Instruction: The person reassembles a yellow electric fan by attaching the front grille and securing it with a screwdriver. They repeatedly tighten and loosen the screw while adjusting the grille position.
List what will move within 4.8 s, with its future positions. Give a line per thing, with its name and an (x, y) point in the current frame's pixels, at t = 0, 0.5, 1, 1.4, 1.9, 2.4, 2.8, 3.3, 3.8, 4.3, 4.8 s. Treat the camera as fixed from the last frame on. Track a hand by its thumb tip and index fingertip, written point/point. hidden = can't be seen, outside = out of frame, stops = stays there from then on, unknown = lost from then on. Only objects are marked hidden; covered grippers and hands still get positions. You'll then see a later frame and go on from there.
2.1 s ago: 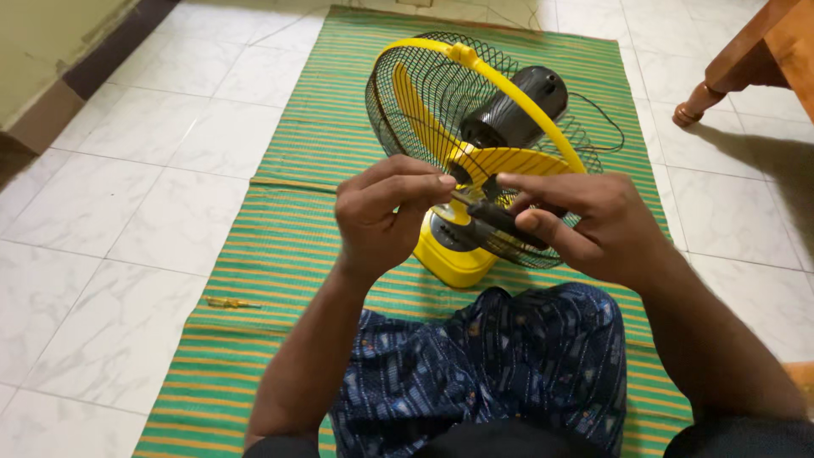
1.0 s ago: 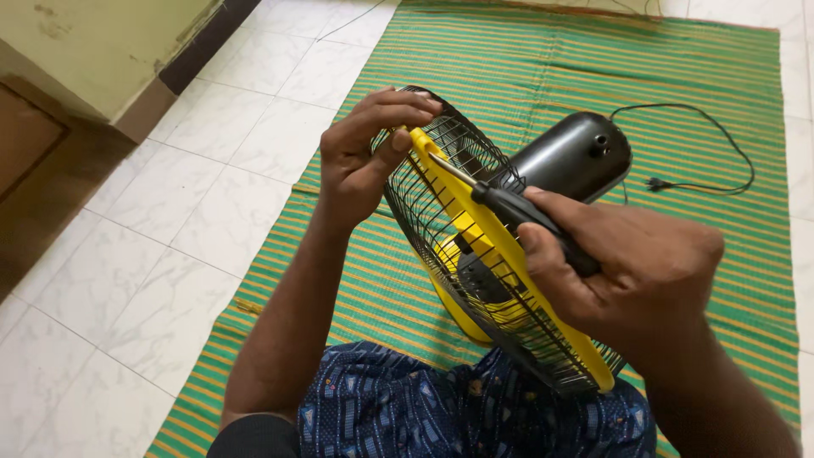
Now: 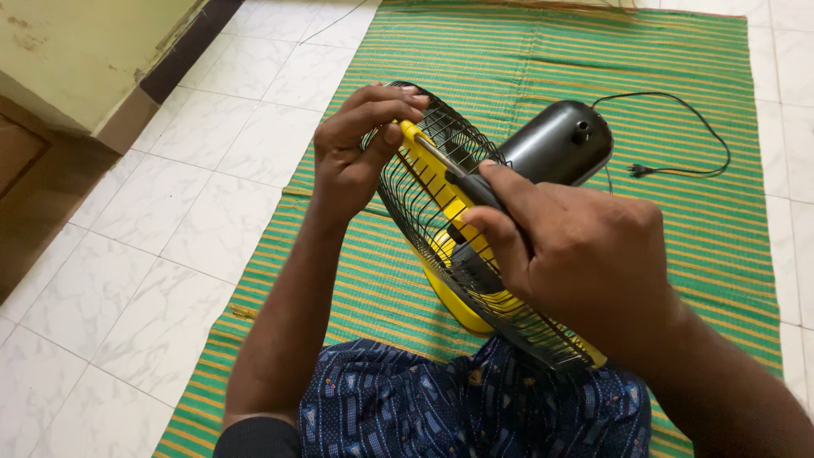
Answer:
yellow electric table fan: (483, 229) (476, 233) (460, 240) (455, 245) (449, 245) (451, 239) stops
black-handled screwdriver: (477, 191) (476, 173) (433, 179) (433, 184) (435, 179) (479, 182) (469, 183) (465, 178) (458, 177) (468, 182) (468, 178)
left hand: (407, 127)/(418, 115) (403, 123)/(413, 113) (406, 127)/(413, 110) (420, 146)/(423, 127) (429, 150)/(434, 137) (429, 134)/(428, 130) (432, 137)/(434, 123) (430, 138)/(429, 129) (431, 135)/(431, 125) (434, 135)/(432, 126) (438, 138)/(435, 128)
right hand: (473, 214)/(487, 169) (472, 206)/(467, 159) (437, 197)/(449, 170) (440, 201)/(426, 169) (440, 200)/(428, 180) (475, 202)/(505, 180) (469, 204)/(489, 178) (464, 202)/(477, 170) (452, 201)/(468, 167) (458, 205)/(470, 171) (466, 193)/(483, 160)

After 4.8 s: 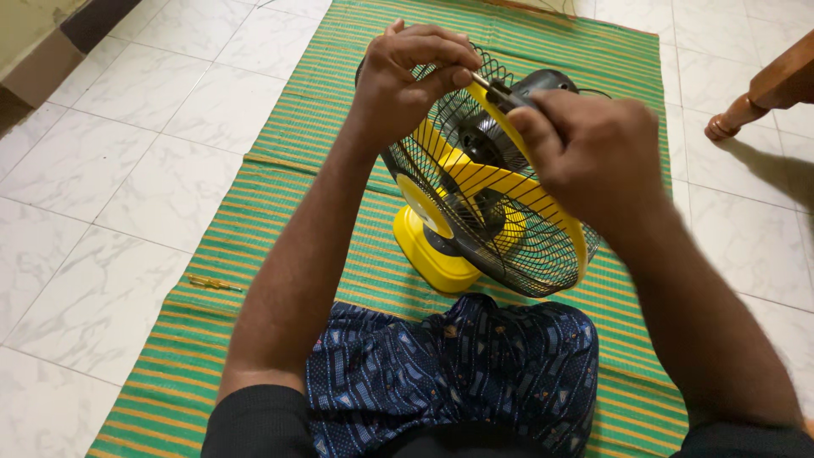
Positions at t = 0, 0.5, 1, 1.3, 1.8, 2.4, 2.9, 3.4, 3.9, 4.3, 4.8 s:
yellow electric table fan: (473, 178) (474, 177) (482, 172) (487, 171) (484, 172) (507, 166) (493, 166) (490, 162) (491, 162) (491, 163) (493, 176)
black-handled screwdriver: (513, 104) (516, 103) (524, 96) (526, 100) (535, 100) (597, 114) (553, 98) (548, 88) (546, 86) (537, 88) (538, 93)
left hand: (473, 76)/(473, 65) (473, 78)/(471, 67) (475, 75)/(475, 65) (474, 70)/(476, 62) (468, 73)/(478, 42) (449, 70)/(462, 59) (442, 72)/(449, 56) (444, 71)/(449, 58) (448, 69)/(451, 58) (446, 69)/(457, 54) (452, 75)/(462, 61)
right hand: (511, 117)/(526, 90) (512, 124)/(533, 74) (529, 112)/(530, 87) (526, 110)/(545, 76) (541, 123)/(522, 111) (583, 139)/(612, 110) (541, 123)/(561, 97) (528, 104)/(542, 87) (529, 103)/(539, 89) (522, 105)/(532, 92) (515, 113)/(537, 80)

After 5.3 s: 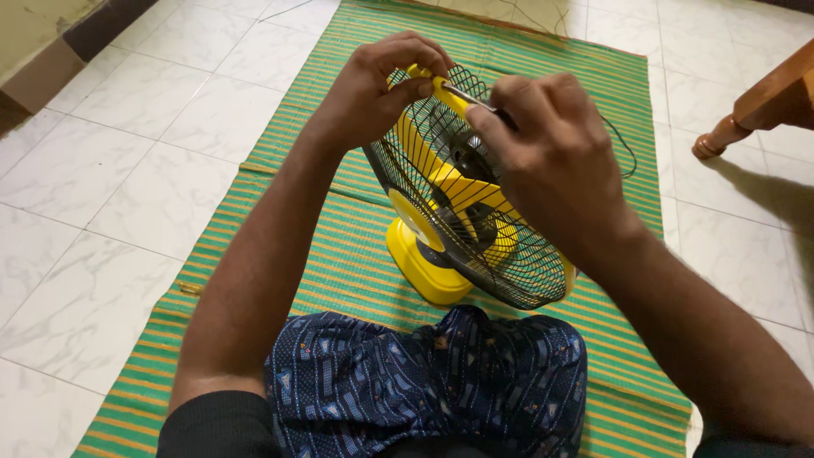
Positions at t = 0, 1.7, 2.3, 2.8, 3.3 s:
yellow electric table fan: (464, 191) (463, 192) (468, 189) (473, 188) (445, 179)
black-handled screwdriver: (499, 114) (460, 106) (594, 293) (586, 301) (565, 319)
right hand: (491, 128)/(482, 97) (504, 113)/(511, 111) (587, 289)/(592, 287) (542, 211)/(563, 184) (499, 172)/(510, 168)

